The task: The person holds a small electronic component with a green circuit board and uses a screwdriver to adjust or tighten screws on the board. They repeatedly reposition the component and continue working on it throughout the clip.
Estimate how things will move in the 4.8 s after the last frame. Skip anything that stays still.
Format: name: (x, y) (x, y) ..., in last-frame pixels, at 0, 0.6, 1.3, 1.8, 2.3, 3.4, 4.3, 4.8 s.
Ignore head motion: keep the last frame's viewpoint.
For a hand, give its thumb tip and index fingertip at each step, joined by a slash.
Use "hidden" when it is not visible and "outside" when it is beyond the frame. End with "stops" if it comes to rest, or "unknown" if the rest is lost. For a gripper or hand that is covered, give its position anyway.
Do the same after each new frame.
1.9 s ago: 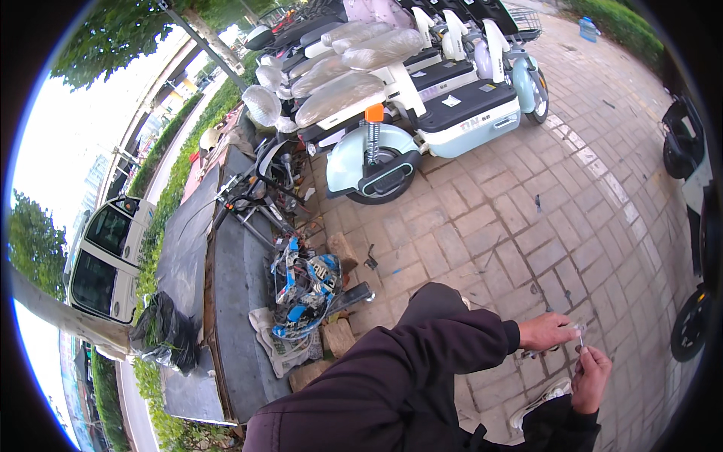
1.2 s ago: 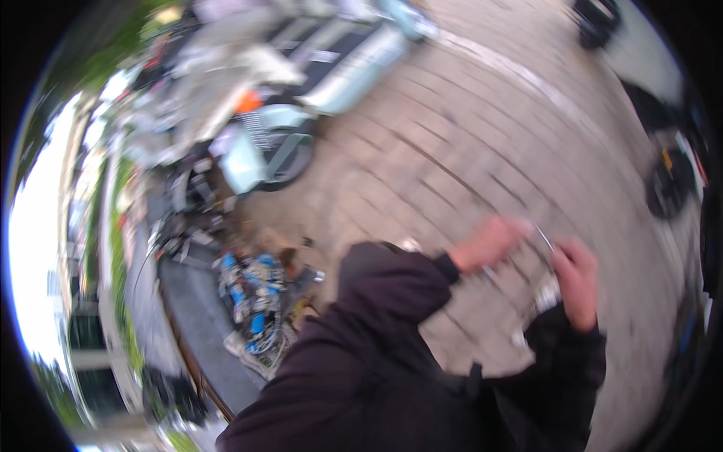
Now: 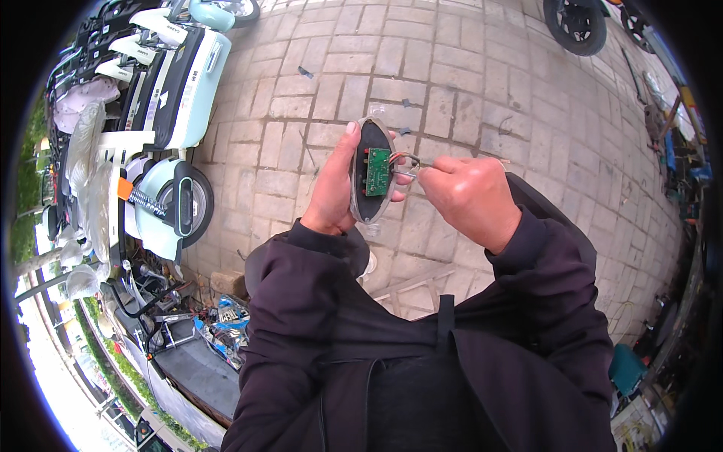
oval display unit with green circuit board: (373, 172) (376, 177) (379, 177) (374, 175) (378, 177) (380, 183) (355, 162) (361, 166)
small metal screwdriver: (410, 175) (410, 180) (412, 179) (405, 179) (407, 182) (409, 182) (381, 215) (378, 217)
left hand: (347, 123)/(394, 137) (359, 130)/(392, 140) (366, 138)/(389, 149) (361, 134)/(385, 150) (367, 140)/(385, 153) (373, 141)/(389, 158) (310, 119)/(376, 122) (329, 122)/(374, 129)
right hand: (436, 181)/(441, 184) (422, 182)/(424, 186) (418, 184)/(422, 181) (417, 187)/(422, 185) (411, 183)/(414, 180) (415, 186)/(418, 189) (406, 219)/(401, 218) (409, 228)/(411, 227)

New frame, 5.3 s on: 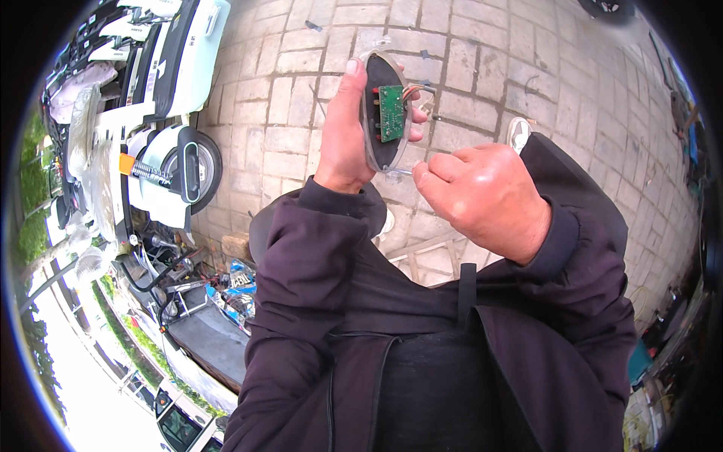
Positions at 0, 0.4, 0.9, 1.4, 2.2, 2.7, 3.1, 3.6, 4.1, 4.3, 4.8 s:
oval display unit with green circuit board: (386, 112) (381, 111) (374, 109) (381, 110) (401, 102) (385, 108) (380, 109) (392, 100) (388, 98) (387, 100) (393, 101)
small metal screwdriver: (407, 172) (405, 171) (402, 169) (404, 169) (420, 163) (422, 156) (423, 122) (431, 130) (447, 142) (449, 137) (444, 143)
left hand: (341, 63)/(400, 70) (339, 65)/(390, 67) (333, 69)/(379, 65) (350, 73)/(384, 79) (381, 77)/(403, 76) (356, 74)/(388, 78) (342, 69)/(394, 76) (331, 62)/(411, 56) (321, 65)/(409, 54) (323, 67)/(409, 57) (326, 67)/(413, 62)
right hand: (443, 190)/(430, 174) (427, 176)/(427, 174) (421, 173)/(425, 188) (423, 172)/(429, 179) (428, 173)/(432, 169) (438, 159)/(437, 157) (443, 128)/(435, 130) (469, 140)/(450, 130) (476, 149)/(463, 138) (479, 145)/(468, 135) (477, 148)/(466, 142)

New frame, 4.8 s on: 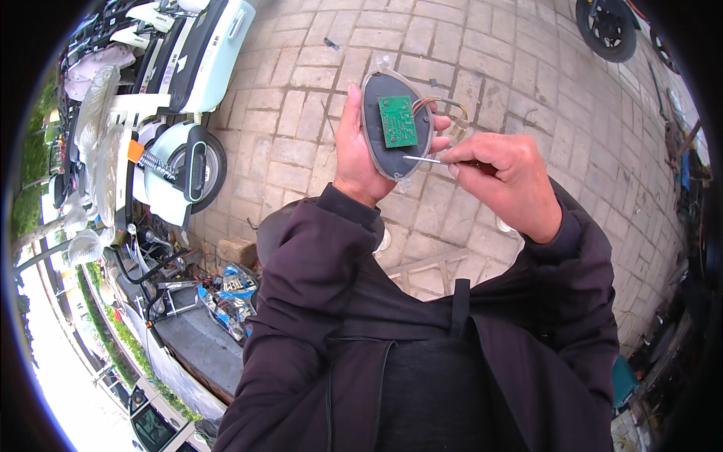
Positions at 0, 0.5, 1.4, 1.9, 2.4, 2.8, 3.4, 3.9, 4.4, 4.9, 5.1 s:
oval display unit with green circuit board: (396, 123) (406, 131) (419, 141) (418, 141) (400, 139) (394, 143) (394, 141) (394, 141) (396, 137) stops
small metal screwdriver: (436, 160) (438, 134) (443, 137) (450, 132) (453, 150) (450, 137) (444, 148) (444, 149) (449, 146) (456, 148) (457, 150)
left hand: (343, 87)/(417, 90) (359, 88)/(427, 96) (386, 91)/(439, 113) (393, 91)/(437, 118) (368, 97)/(417, 107) (363, 104)/(412, 115) (364, 100)/(412, 111) (362, 101)/(411, 110) (356, 102)/(411, 102) (358, 96)/(420, 102) (362, 95)/(421, 103)
right hand: (464, 166)/(454, 161) (461, 149)/(457, 136) (470, 145)/(461, 138) (473, 141)/(468, 132) (463, 157)/(464, 154) (458, 159)/(457, 152) (456, 160)/(450, 153) (455, 158)/(446, 149) (468, 162)/(464, 150) (476, 159)/(469, 151) (475, 158)/(465, 148)

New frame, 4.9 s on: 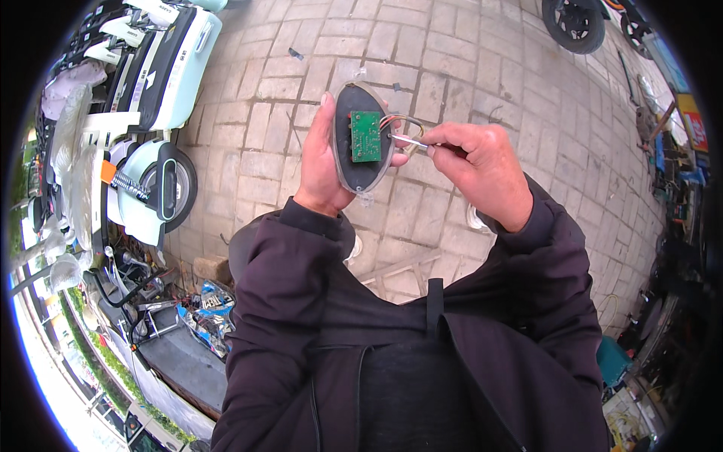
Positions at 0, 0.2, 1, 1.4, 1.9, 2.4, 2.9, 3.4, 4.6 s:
oval display unit with green circuit board: (363, 138) (364, 138) (363, 134) (368, 136) (359, 141) (357, 141) (351, 137) (356, 137) (372, 125)
small metal screwdriver: (419, 144) (421, 145) (392, 190) (389, 191) (375, 192) (369, 193) (359, 186) (370, 186) (379, 182)
left hand: (319, 97)/(382, 101) (323, 96)/(383, 102) (315, 94)/(384, 96) (342, 96)/(378, 109) (342, 110)/(366, 108) (336, 111)/(361, 117) (328, 108)/(351, 112) (342, 111)/(361, 114) (361, 102)/(376, 106)
right hand: (440, 152)/(433, 145) (439, 152)/(428, 143) (422, 192)/(403, 186) (412, 189)/(399, 183) (388, 197)/(382, 194) (381, 200)/(374, 192) (383, 199)/(376, 188) (382, 192)/(370, 186) (406, 193)/(392, 187)

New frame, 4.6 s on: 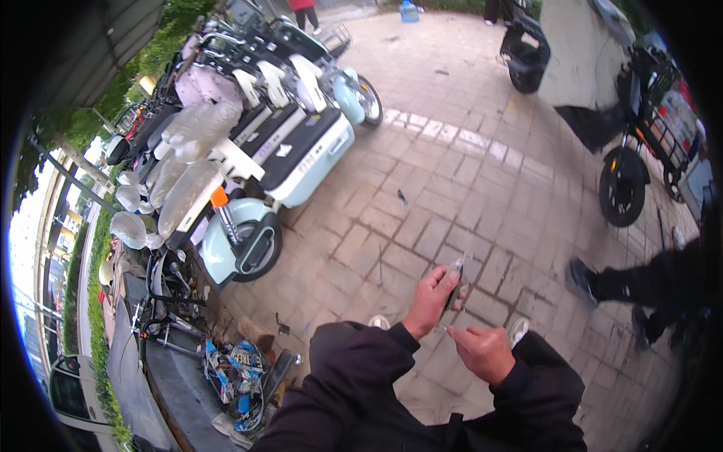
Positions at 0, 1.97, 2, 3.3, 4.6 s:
oval display unit with green circuit board: (454, 288) (451, 296) (451, 297) (451, 305) (458, 315)
small metal screwdriver: (446, 329) (484, 310) (484, 310) (470, 315) (490, 295)
left hand: (454, 271)/(461, 275) (439, 260)/(468, 278) (440, 260)/(468, 278) (450, 271)/(466, 290) (466, 291)/(474, 301)
right hand: (462, 341)/(454, 335) (498, 317)/(493, 311) (497, 318)/(492, 313) (482, 321)/(478, 317) (495, 304)/(492, 295)

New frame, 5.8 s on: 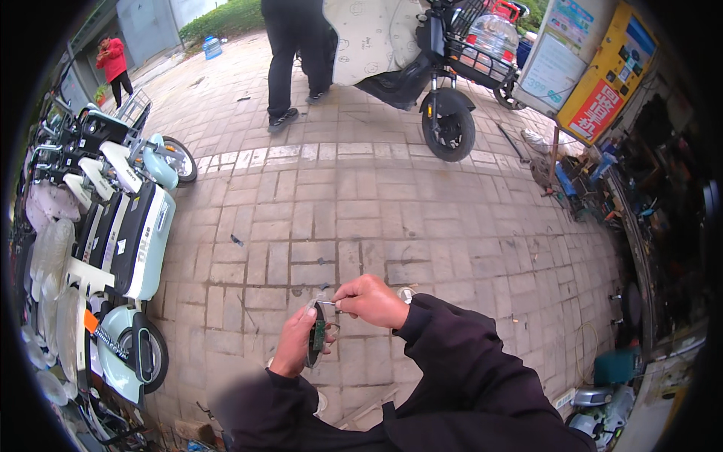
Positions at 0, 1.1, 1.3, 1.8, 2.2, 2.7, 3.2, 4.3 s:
left hand: (311, 310)/(324, 308) (310, 311)/(321, 309) (310, 310)/(321, 310) (305, 306)/(320, 307) (283, 299)/(318, 300) stops
right hand: (340, 305)/(336, 304) (337, 305)/(334, 308) (337, 306)/(334, 309) (338, 301)/(335, 302) (335, 295)/(349, 297) (332, 304)/(330, 297) (331, 309)/(333, 305) (330, 310)/(335, 310)

